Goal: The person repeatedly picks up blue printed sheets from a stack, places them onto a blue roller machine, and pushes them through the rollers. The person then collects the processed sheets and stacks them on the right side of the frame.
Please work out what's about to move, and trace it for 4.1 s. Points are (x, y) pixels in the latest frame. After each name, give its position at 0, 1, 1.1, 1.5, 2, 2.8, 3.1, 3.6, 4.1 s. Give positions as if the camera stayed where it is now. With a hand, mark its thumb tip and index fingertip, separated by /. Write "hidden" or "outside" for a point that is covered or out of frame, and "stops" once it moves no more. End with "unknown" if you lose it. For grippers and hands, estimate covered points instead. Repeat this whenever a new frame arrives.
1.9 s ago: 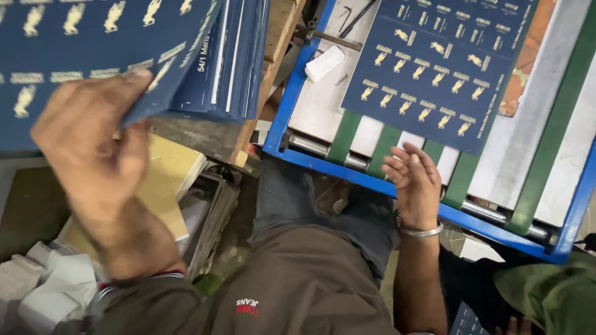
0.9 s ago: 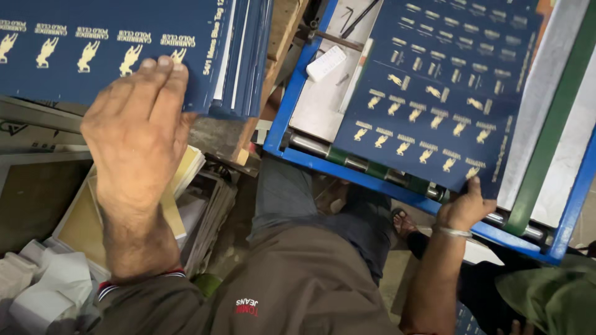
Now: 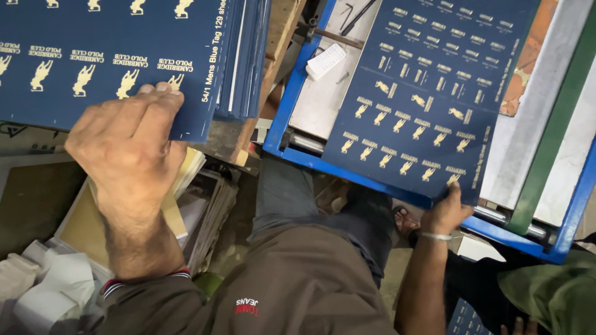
blue printed sheet: (428, 88) (434, 42) (434, 42) (434, 42) (434, 42) hidden hidden hidden hidden
blue printed sheet: (107, 47) (64, 69) (121, 88) (314, 84) (422, 107) (410, 78) (418, 48) stops
blue printed sheet: hidden hidden hidden (98, 71) (74, 60) (76, 39) (77, 46) (78, 69) (332, 64)
left hand: (166, 124)/(172, 98) (163, 112)/(159, 82) (256, 154)/(258, 119) (264, 178)/(236, 115) (183, 97)/(163, 63) (166, 113)/(173, 81) (184, 144)/(172, 92) (251, 142)/(244, 109) (243, 161)/(216, 108)
right hand: (454, 183)/(461, 179) (410, 174)/(377, 150) (389, 193)/(356, 162) (433, 152)/(445, 127) (474, 197)/(488, 190) (455, 167)/(460, 165) (431, 171)/(423, 166) (386, 170)/(371, 140) (431, 142)/(440, 124)

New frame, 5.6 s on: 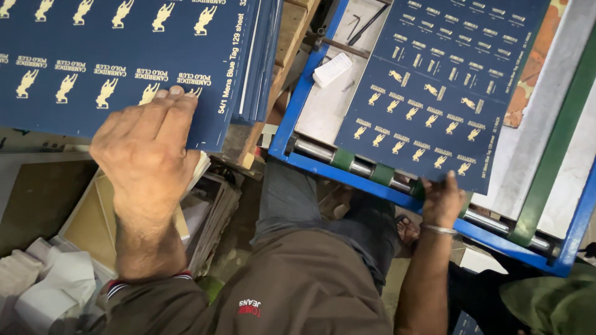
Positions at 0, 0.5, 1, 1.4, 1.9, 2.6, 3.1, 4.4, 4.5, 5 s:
blue printed sheet: (436, 84) (463, 42) (463, 42) (463, 42) (463, 42) hidden hidden hidden hidden hidden
blue printed sheet: (116, 51) (99, 36) (229, 83) (411, 70) (423, 122) (441, 84) (448, 27) stops
blue printed sheet: hidden (207, 76) (207, 76) (92, 57) (126, 49) (121, 38) (57, 39) (420, 125) (417, 131) (426, 103)
blue printed sheet: hidden hidden hidden hidden hidden hidden (181, 69) (113, 33) (116, 34) (107, 31)
left hand: (180, 128)/(188, 93) (156, 117)/(160, 78) (326, 215)/(318, 159) (210, 114)/(190, 67) (192, 119)/(189, 78) (176, 120)/(188, 90) (122, 120)/(113, 75) (201, 126)/(195, 79) (202, 118)/(195, 78) (204, 117)/(194, 98)
right hand: (451, 172)/(451, 175) (411, 166)/(402, 153) (379, 144)/(376, 122) (469, 170)/(479, 165) (454, 223)/(461, 214) (458, 175)/(459, 175) (418, 168)/(408, 158) (445, 223)/(454, 218) (439, 227)/(448, 220) (451, 189)/(458, 186)

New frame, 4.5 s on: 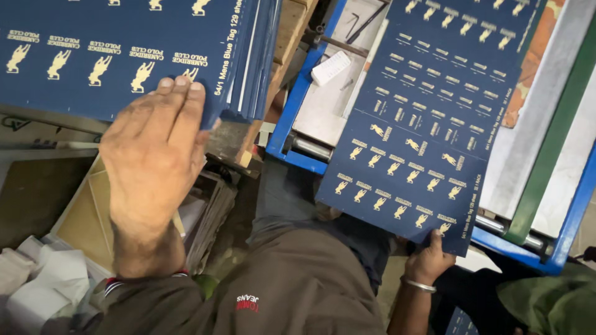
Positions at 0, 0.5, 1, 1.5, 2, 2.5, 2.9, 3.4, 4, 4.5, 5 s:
blue printed sheet: (419, 140) (430, 113) (457, 79) (486, 56) (486, 56) (486, 56) (486, 56) hidden hidden hidden hidden
blue printed sheet: (116, 42) (102, 40) (78, 39) (64, 49) (210, 101) (415, 75) (433, 131) (438, 97) (519, 62) stops
blue printed sheet: hidden hidden hidden hidden (12, 42) (84, 30) (107, 31) (106, 28) (107, 17) (289, 93) (455, 93)
blue printed sheet: hidden hidden hidden hidden hidden hidden hidden hidden (209, 117) (209, 117) (94, 29)
left hand: (203, 126)/(197, 86) (205, 124)/(196, 106) (201, 146)/(198, 111) (195, 151)/(183, 102) (305, 176)/(310, 147) (216, 138)/(203, 88) (196, 143)/(200, 110) (182, 144)/(188, 117) (162, 148)/(155, 107) (317, 232)/(314, 178) (184, 127)/(187, 100)
right hand: (436, 230)/(445, 223) (449, 193)/(455, 189) (458, 165)/(452, 164) (458, 187)/(429, 168) (374, 201)/(355, 157) (450, 168)/(464, 163) (451, 218)/(461, 211) (456, 176)/(463, 173) (416, 165)/(410, 155) (396, 151)/(391, 138) (476, 184)/(487, 174)

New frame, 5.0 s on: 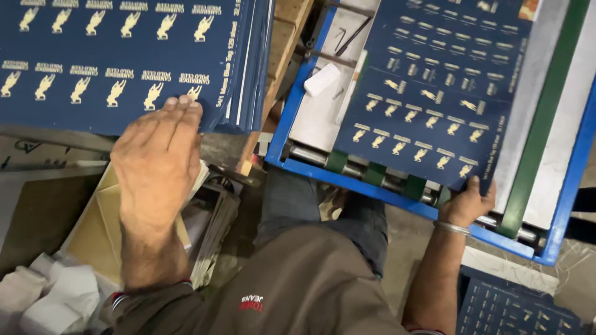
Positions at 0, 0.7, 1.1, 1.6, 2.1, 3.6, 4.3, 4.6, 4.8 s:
blue printed sheet: (433, 86) (424, 111) (440, 84) (467, 42) (467, 42) hidden hidden hidden hidden
blue printed sheet: (116, 47) (135, 42) (126, 32) (122, 43) (260, 43) (423, 97) (475, 14) stops
blue printed sheet: hidden hidden hidden hidden (66, 31) (120, 45) outside (263, 9) (299, 3)
left hand: (193, 130)/(195, 105) (188, 145)/(190, 106) (186, 144)/(188, 113) (178, 148)/(174, 112) (344, 213)/(351, 168) (186, 137)/(196, 93) (156, 127)/(162, 92) (291, 172)/(300, 131) (306, 189)/(295, 136)
right hand: (471, 178)/(481, 168) (451, 206)/(460, 198) (460, 168)/(463, 164) (442, 165)/(439, 162) (365, 161)/(356, 142) (460, 179)/(467, 174) (416, 163)/(411, 150) (328, 168)/(319, 132) (372, 134)/(361, 124)

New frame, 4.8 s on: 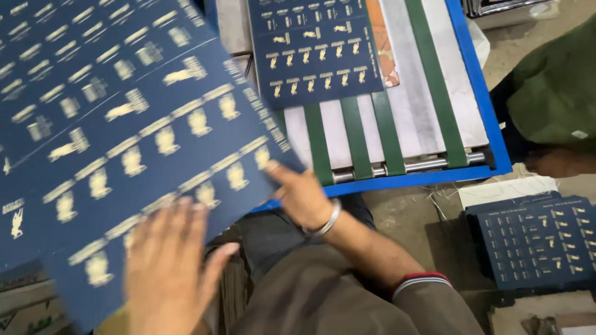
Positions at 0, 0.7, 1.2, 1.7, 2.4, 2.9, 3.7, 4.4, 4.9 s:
blue printed sheet: (126, 116) (331, 109) (320, 128) (315, 94) (277, 52) (277, 52) (277, 52) hidden hidden
blue printed sheet: (14, 219) (4, 188) (0, 185) outside outside (158, 140) (293, 121) (282, 91) (193, 62)
blue printed sheet: hidden hidden hidden hidden hidden outside (4, 181) outside outside
left hand: (227, 242)/(193, 206) (122, 233)/(102, 206) (118, 241)/(105, 213) (112, 240)/(105, 218) (113, 239)/(91, 210) (207, 241)/(167, 208) (114, 221)/(99, 201) (109, 230)/(101, 214) (60, 238)/(46, 213)
right hand: (272, 166)/(263, 162) (396, 164)/(400, 156) (387, 182)/(388, 177) (376, 140)/(378, 137) (314, 170)/(301, 158) (318, 146)/(317, 134) (393, 177)/(395, 168) (377, 134)/(377, 131) (343, 144)/(338, 140)

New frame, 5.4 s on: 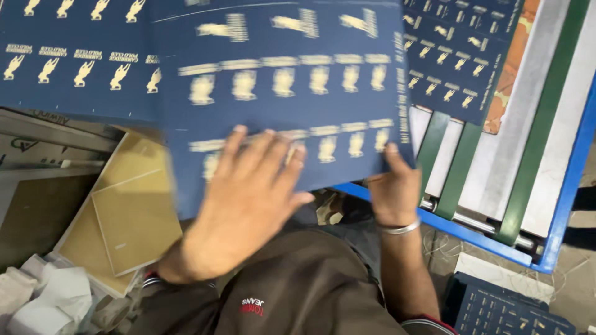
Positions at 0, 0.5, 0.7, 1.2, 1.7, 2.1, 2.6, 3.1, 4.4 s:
blue printed sheet: (284, 65) (421, 99) (410, 118) (408, 115) (419, 82) (447, 48) (447, 48) hidden hidden
blue printed sheet: (79, 47) (112, 62) (115, 59) (133, 50) (122, 55) (114, 54) (330, 73) (422, 106) (422, 82)
blue printed sheet: hidden hidden hidden hidden hidden (223, 106) (223, 106) (128, 60) (138, 51)
left hand: (306, 196)/(297, 147) (208, 132)/(203, 90) (202, 140)/(204, 101) (201, 136)/(201, 110) (202, 162)/(183, 105) (177, 128)/(180, 99) (268, 173)/(255, 125) (210, 144)/(213, 109) (198, 159)/(197, 116)
right hand: (389, 149)/(393, 129) (467, 185)/(476, 177) (451, 206)/(457, 199) (441, 203)/(450, 196) (434, 170)/(432, 169) (388, 165)/(378, 148) (413, 152)/(423, 134) (456, 189)/(468, 187) (426, 181)/(421, 178)

